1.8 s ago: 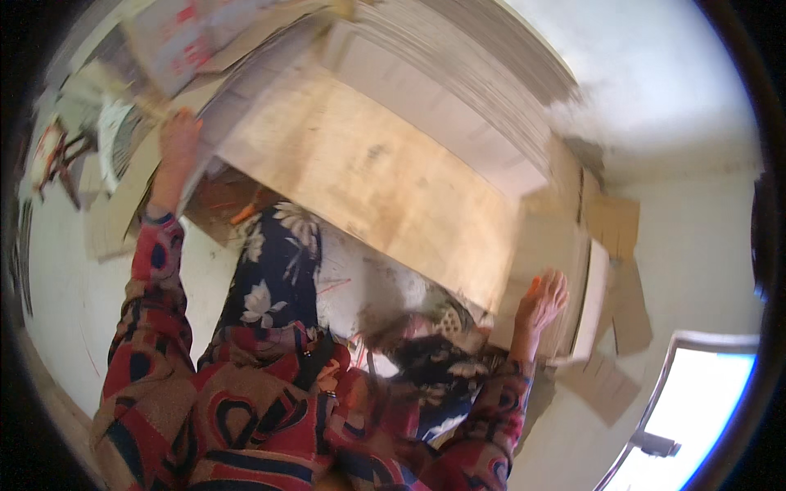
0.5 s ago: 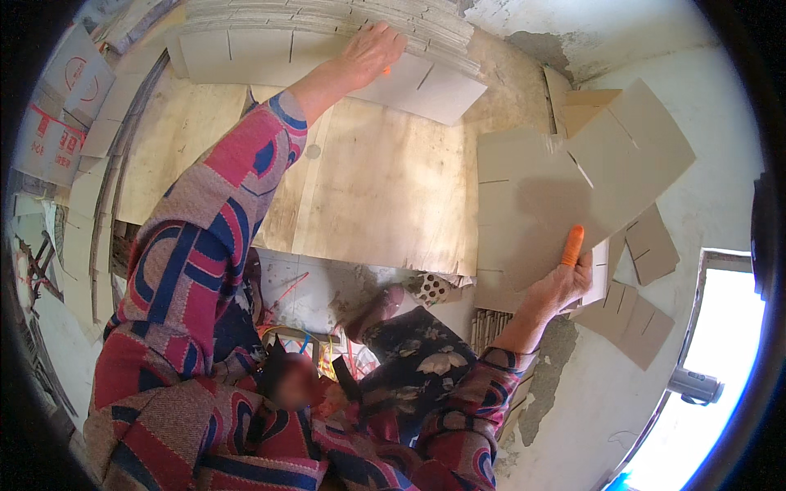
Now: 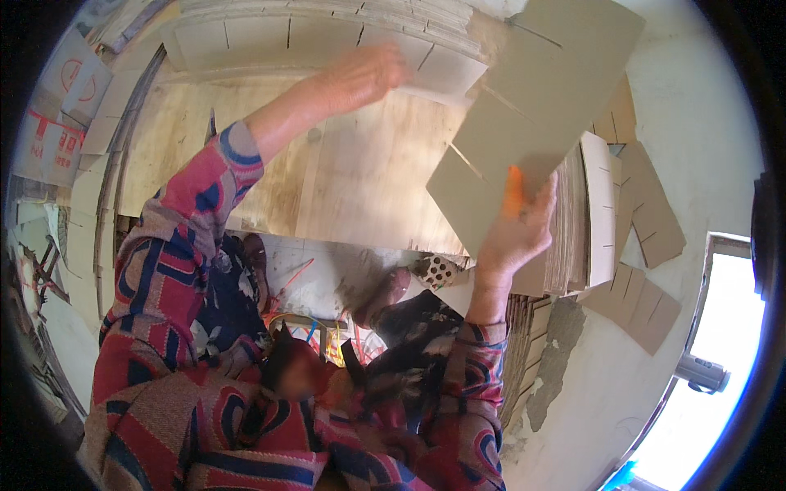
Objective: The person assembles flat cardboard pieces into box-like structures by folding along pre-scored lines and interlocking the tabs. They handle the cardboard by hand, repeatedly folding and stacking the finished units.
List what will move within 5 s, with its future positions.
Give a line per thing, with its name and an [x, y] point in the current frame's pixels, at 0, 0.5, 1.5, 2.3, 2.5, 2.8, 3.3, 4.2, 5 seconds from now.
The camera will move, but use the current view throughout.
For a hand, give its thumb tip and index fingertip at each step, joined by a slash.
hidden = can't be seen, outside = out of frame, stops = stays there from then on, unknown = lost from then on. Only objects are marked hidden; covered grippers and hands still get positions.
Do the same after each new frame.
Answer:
short slotted cardboard piece: [534, 117] [502, 105] [473, 102] [478, 82] [475, 80] [472, 86] [470, 104] [462, 99] [467, 110]
long slotted cardboard strip: [325, 68] [283, 121] [325, 170] [363, 177] [360, 178] [359, 182] [346, 188] [356, 196] [352, 212]
long slotted cardboard strip: hidden [317, 53] [317, 53] [310, 46] [310, 57] [309, 70] [337, 124] [350, 126] [355, 153]
long slotted cardboard strip: hidden hidden hidden hidden [300, 33] [300, 33] [300, 33] [316, 45] [304, 57]
left hand: [384, 81]/[386, 78] [390, 141]/[383, 141] [409, 181]/[402, 156] [382, 46]/[384, 39] [387, 62]/[390, 58] [394, 70]/[396, 67] [409, 76]/[396, 45] [390, 39]/[384, 35] [384, 44]/[377, 40]
right hand: [511, 172]/[546, 159] [497, 175]/[531, 151] [455, 192]/[490, 155] [453, 182]/[490, 144] [458, 187]/[490, 143] [455, 188]/[486, 145] [452, 203]/[484, 159] [451, 211]/[473, 162] [457, 225]/[481, 172]

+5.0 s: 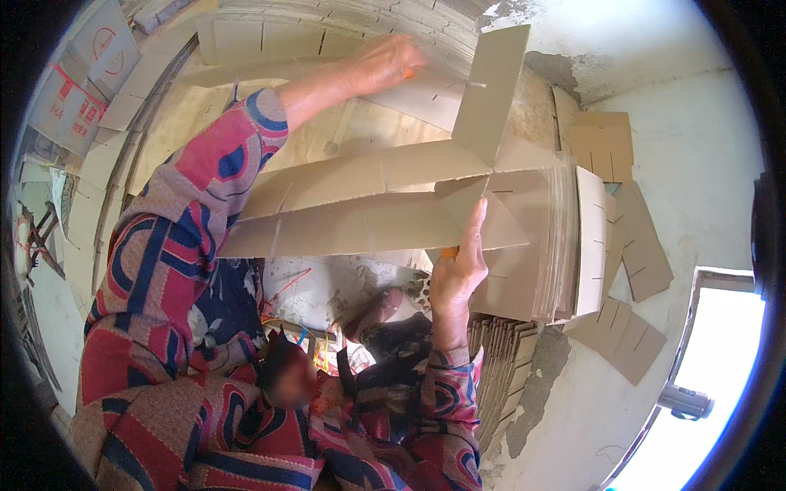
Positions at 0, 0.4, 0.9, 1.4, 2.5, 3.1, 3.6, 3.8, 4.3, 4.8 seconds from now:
short slotted cardboard piece: [480, 144] [469, 150] [472, 176] [445, 213] stops
long slotted cardboard strip: [366, 225] [365, 229] [366, 247] [340, 232] [340, 232] [298, 213] [320, 212] stops
long slotted cardboard strip: [378, 169] [375, 170] [368, 188] [322, 142] stops
long slotted cardboard strip: [338, 74] [338, 81] [358, 98] [303, 111] [303, 111] [303, 111] [306, 106] [316, 101] [320, 96] [320, 96]
short slotted cardboard piece: [518, 252] [518, 252] [518, 252] [518, 252] [543, 201] [421, 183] [409, 182] [393, 177] [380, 181] [383, 192]
left hand: [413, 73]/[407, 68] [414, 81]/[407, 76] [426, 105]/[415, 94] [392, 113]/[391, 97] [317, 231]/[323, 203] [325, 218]/[327, 208] [338, 126]/[331, 118] [333, 91]/[328, 88] [345, 200]/[350, 170] [307, 219]/[318, 181]
right hand: [460, 248]/[488, 201] [456, 254]/[480, 206] [464, 276]/[481, 225] [476, 262]/[495, 234] [552, 256]/[586, 228] [455, 231]/[477, 182] [444, 228]/[459, 182] [429, 217]/[441, 169] [418, 221]/[416, 195] [521, 268]/[544, 264]

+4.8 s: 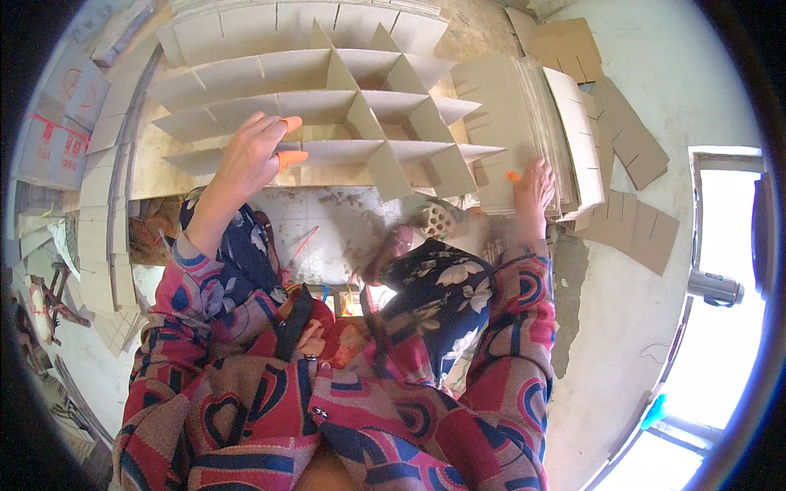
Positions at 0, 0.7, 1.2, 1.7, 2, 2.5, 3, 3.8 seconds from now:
short slotted cardboard piece: [494, 123] [504, 102] [472, 62] [261, 72] [183, 111] [174, 117] [181, 118] [191, 115]
short slotted cardboard piece: hidden hidden [468, 6] [490, 46] [346, 66] [326, 73] [303, 79] [295, 116]
left hand: [297, 158]/[299, 119] [293, 156]/[287, 125] [379, 126]/[389, 110] [213, 113]/[214, 105] [143, 163]/[145, 154] [150, 169]/[151, 162] [161, 162]/[165, 157] [160, 165]/[162, 157]
right hand: [516, 172]/[537, 164] [554, 154]/[557, 162] [553, 138]/[543, 138] [506, 135]/[512, 121] [411, 120]/[419, 90] [375, 112]/[381, 84] [349, 113]/[351, 84] [311, 146]/[318, 120]

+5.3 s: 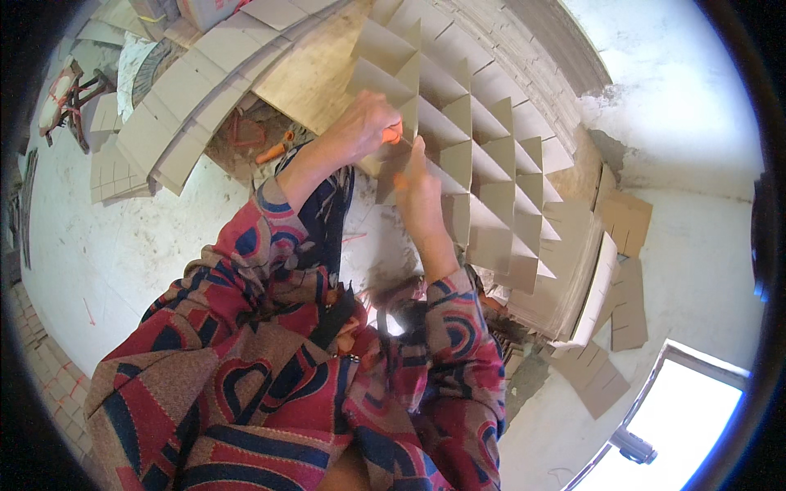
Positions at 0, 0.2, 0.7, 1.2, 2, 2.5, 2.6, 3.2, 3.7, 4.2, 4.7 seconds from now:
flattened cardboard divider: hidden hidden [453, 146] outside [321, 28] stops
short slotted cardboard piece: [559, 264] [559, 264] [559, 264] [559, 264] [559, 264] [598, 249] [617, 242] [613, 209] [605, 201] [592, 199] [585, 189]
long slotted cardboard strip: [479, 71] [479, 71] [479, 71] [479, 71] [479, 71] [478, 85] [472, 81] [467, 82] [460, 90] [455, 110] [458, 182]
left hand: [394, 136]/[391, 130] [390, 144]/[397, 128] [429, 117]/[452, 111] [252, 26]/[267, 4] [403, 88]/[406, 66] [521, 115]/[532, 106] [522, 110]/[533, 103] [525, 110]/[524, 107] [505, 121]/[506, 121] [517, 172]/[518, 168] [529, 196]/[531, 178]
right hand: [403, 171]/[424, 135] [427, 158]/[472, 135] [447, 176]/[471, 147] [517, 215]/[529, 190] [553, 282]/[563, 293] [580, 288]/[577, 287] [589, 295]/[585, 292] [579, 249]/[584, 243] [566, 235]/[587, 233] [560, 229]/[582, 225] [537, 236]/[564, 226]

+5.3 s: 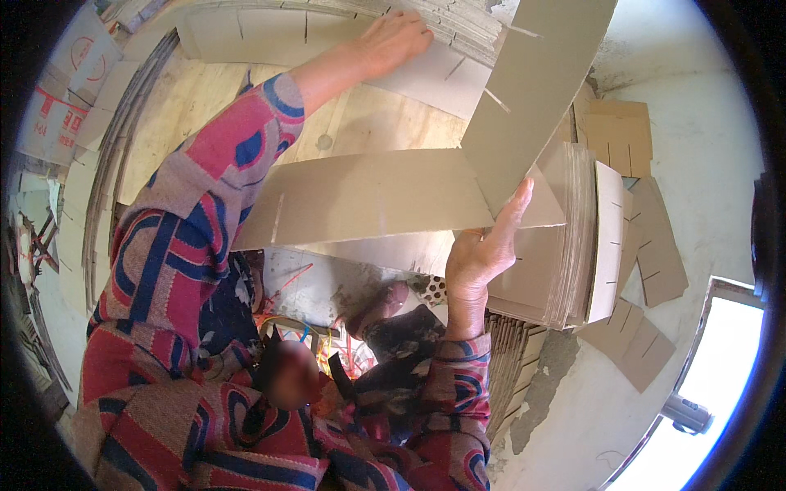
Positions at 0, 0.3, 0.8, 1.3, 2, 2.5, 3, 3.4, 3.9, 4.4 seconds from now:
short slotted cardboard piece: [531, 104] [523, 99] [518, 103] [512, 106] [488, 119] [493, 119] [484, 117] [474, 133] [454, 190] [456, 188]
long slotted cardboard strip: [378, 196] [379, 198] [381, 202] [373, 209] [363, 214] [377, 208] [365, 213] [362, 226] [351, 264] [322, 257]
long slotted cardboard strip: [334, 47] [332, 49] [337, 55] [336, 83] [341, 117] [383, 134] [374, 140] [374, 149] [353, 184] [318, 153]
long slotted cardboard strip: hidden hidden hidden [329, 39] [329, 39] [333, 40] [341, 52] [346, 47] [346, 126] [322, 94]
left hand: [410, 48]/[418, 41] [411, 50]/[409, 49] [402, 60]/[403, 58] [425, 99]/[423, 100] [438, 135]/[422, 116] [410, 53]/[411, 29] [415, 47]/[412, 43] [438, 61]/[431, 51] [410, 122]/[401, 107] [368, 139]/[368, 140]
right hand: [484, 207]/[529, 179] [483, 202]/[527, 175] [481, 206]/[521, 175] [473, 218]/[517, 174] [465, 223]/[499, 178] [468, 229]/[504, 180] [465, 231]/[491, 183] [465, 241]/[483, 188] [475, 270]/[482, 223] [541, 257]/[563, 253]

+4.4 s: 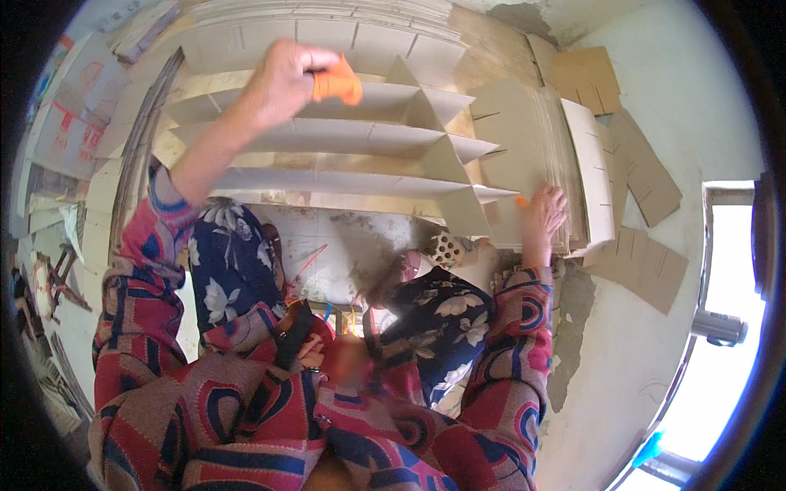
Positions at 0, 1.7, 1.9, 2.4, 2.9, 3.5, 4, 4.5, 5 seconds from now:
long slotted cardboard strip: [332, 182] [314, 177] [328, 172] [328, 172] [328, 172] [328, 172] [328, 172] [328, 172] [314, 174]
short slotted cardboard piece: [506, 153] [382, 129] [377, 137] stops
short slotted cardboard piece: hidden [513, 169] [513, 169] [513, 169] [513, 169] [513, 169] [513, 169] [566, 146] [309, 107]
left hand: [353, 88]/[354, 90] [353, 174]/[348, 168] [358, 175]/[364, 148] [403, 264]/[434, 166] [394, 256]/[430, 182] [398, 257]/[435, 191] [292, 189]/[320, 154] [283, 185]/[276, 148] [296, 170]/[294, 167]
right hand: [532, 196]/[552, 188] [417, 190]/[410, 139] [411, 181]/[421, 145] [410, 190]/[412, 176] [414, 205]/[418, 198] [395, 215]/[402, 204] [526, 198]/[552, 191] [569, 183]/[584, 184] [395, 149]/[409, 89]

